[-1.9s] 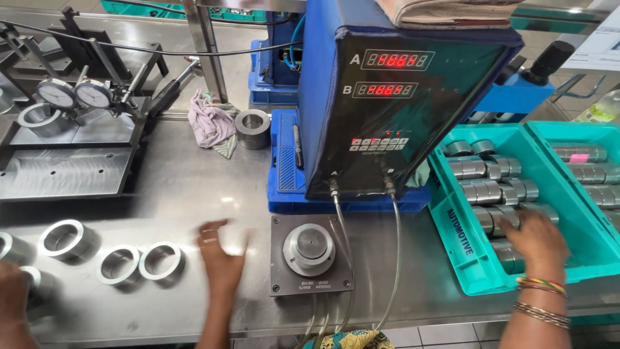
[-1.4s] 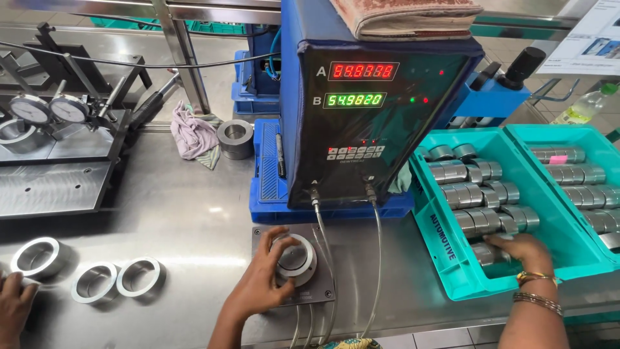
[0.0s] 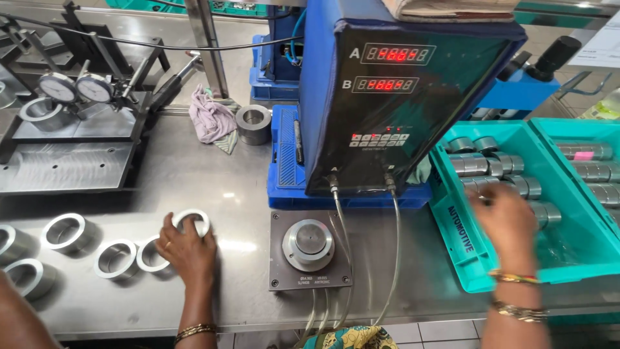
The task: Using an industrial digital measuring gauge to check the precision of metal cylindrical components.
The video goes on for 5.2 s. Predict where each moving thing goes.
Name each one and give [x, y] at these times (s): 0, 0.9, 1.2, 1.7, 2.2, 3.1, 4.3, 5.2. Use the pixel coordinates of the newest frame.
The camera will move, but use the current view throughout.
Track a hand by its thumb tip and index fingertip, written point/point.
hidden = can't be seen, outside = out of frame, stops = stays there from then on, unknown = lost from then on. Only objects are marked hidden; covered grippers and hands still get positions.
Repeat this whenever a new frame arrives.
steel ring: [192, 225] [178, 177] stops
steel ring: [309, 241] [321, 244] [320, 235] [215, 252] [184, 205] stops
steel ring: hidden [536, 224] [402, 218] [313, 241] [315, 245] [322, 243] [195, 228] [187, 240]
steel ring: hidden hidden [516, 261] [516, 261] [506, 251] [473, 210] [316, 226] [329, 231]
left hand: [229, 236]/[209, 229] [336, 271]/[321, 222] [333, 260]/[317, 226] [236, 256]/[214, 252] [241, 227]/[223, 216] [335, 265]/[323, 223] [223, 236]/[196, 223] [342, 260]/[327, 209]
right hand: [459, 196]/[472, 197] [563, 217]/[552, 215] [405, 224]/[412, 206] [309, 256]/[323, 237] [497, 234]/[521, 244] [475, 204]/[481, 192] [327, 228]/[342, 216] [520, 221]/[511, 222]

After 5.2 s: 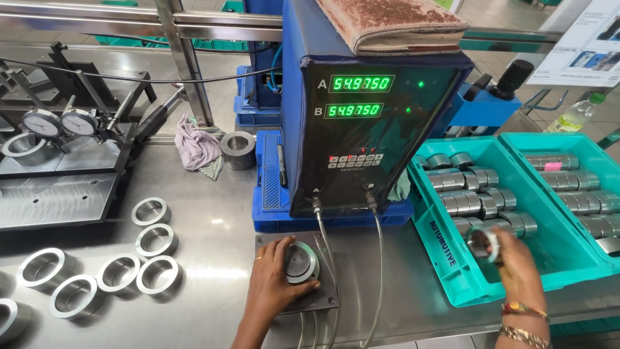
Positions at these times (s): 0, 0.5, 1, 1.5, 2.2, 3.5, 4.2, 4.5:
steel ring: [298, 261] [271, 248] [201, 281] [181, 250] stops
steel ring: [483, 243] [371, 244] [287, 266] [292, 275] [295, 266] [183, 297] [162, 287] [124, 287]
steel ring: hidden hidden hidden hidden [470, 243] [275, 263] [271, 269] [278, 272]
left hand: [316, 289]/[297, 238] [296, 267]/[270, 255] [225, 288]/[198, 294] [261, 267]/[239, 249] [311, 292]/[292, 244] [207, 295]/[179, 285] [186, 290]/[156, 282] [181, 272]/[146, 268]
right hand: [488, 234]/[480, 235] [365, 249]/[379, 227] [278, 283]/[293, 265] [473, 243]/[481, 251] [460, 237]/[462, 234] [267, 279]/[283, 266] [263, 292]/[275, 276] [331, 250]/[335, 242]

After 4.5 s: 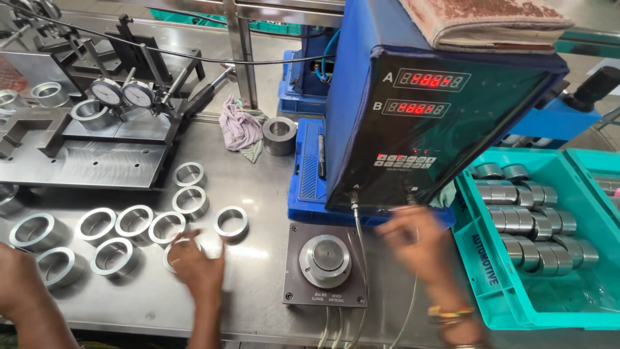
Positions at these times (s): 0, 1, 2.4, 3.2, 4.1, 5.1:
steel ring: [179, 255] [145, 258] stops
steel ring: [325, 257] [337, 247] [205, 268] [180, 260] stops
steel ring: hidden [519, 251] [296, 265] [333, 248] [334, 242] [212, 260]
steel ring: hidden hidden hidden hidden [519, 252] [320, 253]
left hand: [231, 247]/[201, 240] [338, 281]/[332, 223] [234, 276]/[208, 258] [352, 271]/[330, 228] [344, 268]/[327, 230] [242, 262]/[217, 267]
right hand: [380, 241]/[384, 234] [505, 255]/[519, 262] [308, 270]/[326, 257] [501, 250]/[509, 240] [505, 259]/[530, 264] [308, 270]/[325, 260]

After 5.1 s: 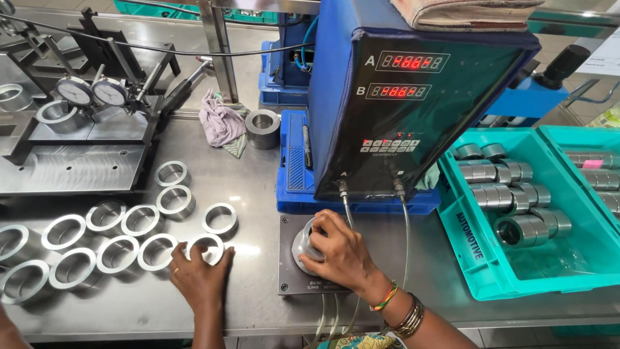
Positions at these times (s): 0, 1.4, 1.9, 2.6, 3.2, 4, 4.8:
steel ring: [313, 239] [329, 240] [312, 223] [241, 253] [233, 230] stops
steel ring: hidden [523, 241] [532, 220] [319, 248] [325, 248] [331, 245] [268, 229]
steel ring: hidden hidden hidden [532, 230] [532, 230] [540, 245] [348, 232]
left hand: [235, 252]/[209, 259] [342, 270]/[332, 220] [330, 245]/[307, 207] [262, 256]/[241, 232] [332, 254]/[298, 218] [340, 276]/[334, 228] [295, 244]/[270, 242]
right hand: [301, 256]/[318, 246] [511, 238]/[535, 242] [518, 222]/[522, 219] [316, 265]/[329, 248] [434, 212]/[443, 211] [529, 244]/[555, 244] [342, 239]/[355, 223]

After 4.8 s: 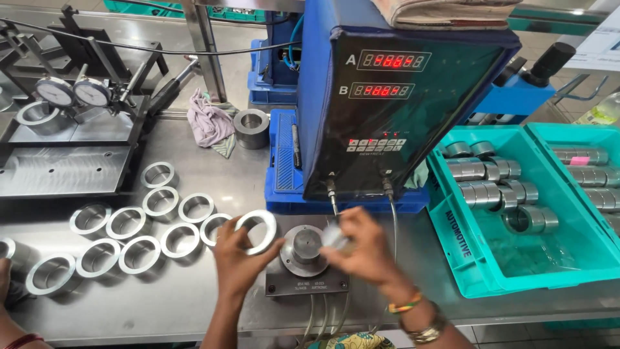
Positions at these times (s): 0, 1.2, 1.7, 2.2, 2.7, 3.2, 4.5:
steel ring: [256, 233] [165, 278] stops
steel ring: [336, 238] [329, 243] [338, 243] [289, 221] [222, 263] [198, 263] [130, 256]
steel ring: [523, 219] [523, 219] [534, 230] [551, 225] [373, 226] [288, 248] [296, 238]
left hand: [283, 247]/[258, 246] [328, 265]/[312, 221] [338, 286]/[323, 230] [297, 250]/[273, 215] [242, 273]/[229, 246] [227, 263]/[224, 239] [209, 233]/[199, 217]
right hand: [331, 244]/[345, 228] [510, 235]/[533, 215] [519, 236]/[547, 220] [536, 232]/[552, 238] [371, 233]/[378, 213] [278, 268]/[294, 255] [511, 224]/[539, 227]

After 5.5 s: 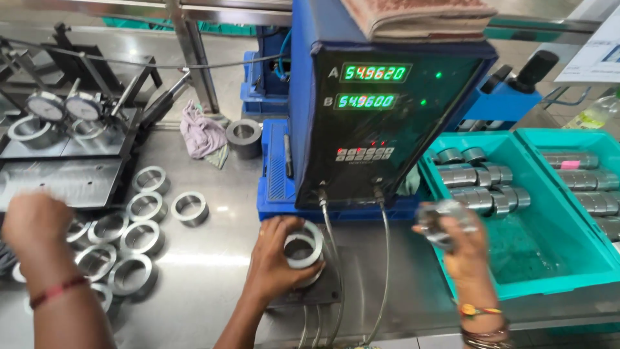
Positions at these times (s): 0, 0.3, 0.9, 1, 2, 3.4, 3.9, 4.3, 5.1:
steel ring: [301, 246] [230, 243] [194, 245] stops
steel ring: [443, 221] [306, 252] [310, 262] [310, 262] [320, 254] [210, 256] [214, 245] stops
steel ring: hidden hidden hidden hidden hidden [306, 260] [313, 247] [312, 248] [188, 291]
steel ring: hidden hidden hidden hidden hidden hidden [483, 204] [484, 231] [491, 213]
left hand: [319, 266]/[301, 225] [262, 253]/[230, 226] [230, 251]/[215, 239] [263, 250]/[247, 236] [336, 276]/[320, 228] [239, 259]/[220, 248] [321, 266]/[309, 223] [330, 276]/[318, 221] [214, 285]/[183, 273]
right hand: [457, 219]/[454, 204] [301, 267]/[314, 251] [392, 208]/[397, 207] [439, 189]/[445, 189] [475, 224]/[472, 231] [445, 180]/[451, 181] [469, 205]/[474, 197] [465, 213]/[476, 226] [495, 205]/[495, 203]

